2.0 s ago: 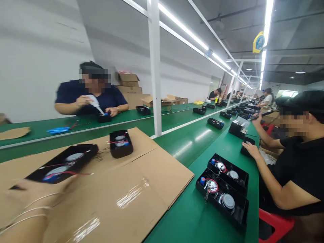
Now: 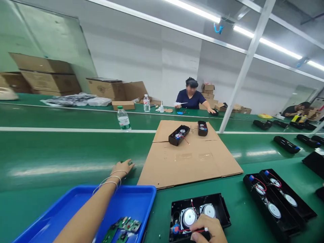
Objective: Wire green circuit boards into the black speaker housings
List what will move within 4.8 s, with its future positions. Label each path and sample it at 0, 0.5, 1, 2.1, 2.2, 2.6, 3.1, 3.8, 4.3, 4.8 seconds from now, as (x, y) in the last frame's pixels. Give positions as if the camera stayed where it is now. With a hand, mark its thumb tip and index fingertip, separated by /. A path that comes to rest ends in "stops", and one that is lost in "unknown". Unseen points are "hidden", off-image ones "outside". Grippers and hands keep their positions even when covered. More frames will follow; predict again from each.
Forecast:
green circuit board: (131, 164) (150, 170) outside (171, 237) outside (201, 242) (196, 217) (195, 218) (194, 218) (191, 217)
left hand: (137, 161)/(135, 159) (154, 169)/(150, 166) outside/(161, 224) outside/(167, 235) outside/(169, 241) outside/(198, 241) (196, 225)/(192, 211) (196, 228)/(198, 223) (197, 224)/(198, 215) (195, 225)/(193, 215)
right hand: (193, 234)/(188, 233) (189, 228)/(187, 227) (171, 235)/(168, 242) (197, 218)/(188, 224) (215, 210)/(203, 222) (210, 222)/(207, 231) (200, 217)/(197, 223) (198, 221)/(200, 230) (195, 220)/(194, 215) (196, 217)/(193, 213)

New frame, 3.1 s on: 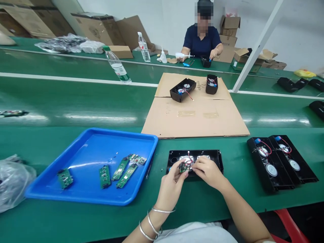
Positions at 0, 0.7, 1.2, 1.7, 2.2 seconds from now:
left hand: (188, 172)/(186, 161) (188, 173)/(190, 170) (188, 172)/(191, 165) (186, 172)/(186, 164) (187, 167)/(188, 164)
right hand: (192, 167)/(190, 170) (191, 169)/(193, 175) (188, 167)/(188, 164) (189, 166)/(187, 162) (193, 166)/(190, 171)

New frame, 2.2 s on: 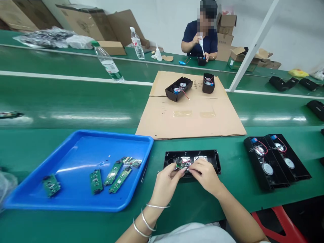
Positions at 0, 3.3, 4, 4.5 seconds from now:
green circuit board: (182, 165) (254, 152) (254, 152) hidden
left hand: (184, 169)/(185, 166) (175, 92)/(169, 92) unknown
right hand: (190, 168)/(187, 173) (292, 170)/(294, 163) outside (280, 180)/(281, 171)

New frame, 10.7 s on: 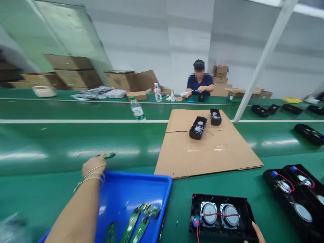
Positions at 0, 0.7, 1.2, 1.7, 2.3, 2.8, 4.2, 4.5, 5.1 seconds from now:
green circuit board: hidden (128, 155) outside outside outside outside outside outside (207, 227)

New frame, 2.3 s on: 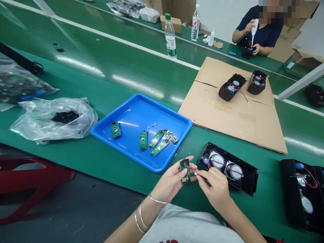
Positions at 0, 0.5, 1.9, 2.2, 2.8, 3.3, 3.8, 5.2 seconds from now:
green circuit board: (185, 171) (192, 173) (195, 178) (200, 190) (216, 170) (217, 169) (220, 169) (222, 170)
left hand: (189, 169)/(192, 158) (194, 181)/(197, 160) (199, 184)/(199, 171) (202, 193)/(203, 185) (221, 175)/(215, 164) (221, 172)/(220, 163) (224, 173)/(225, 164) (223, 173)/(226, 168)
right hand: (199, 175)/(196, 176) (199, 175)/(196, 176) (214, 176)/(208, 173) (244, 176)/(241, 176) (236, 170)/(233, 170) (228, 172)/(222, 174) (228, 171)/(223, 175) (228, 169)/(223, 167)

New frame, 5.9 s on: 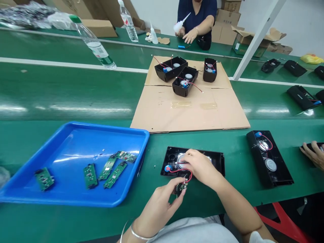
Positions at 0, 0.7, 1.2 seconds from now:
green circuit board: (181, 188) (184, 167) (185, 166)
left hand: (182, 190)/(187, 180) (185, 170)/(186, 161) (188, 168)/(191, 164)
right hand: (185, 163)/(182, 162) (195, 168)/(192, 172) (193, 170)/(190, 173)

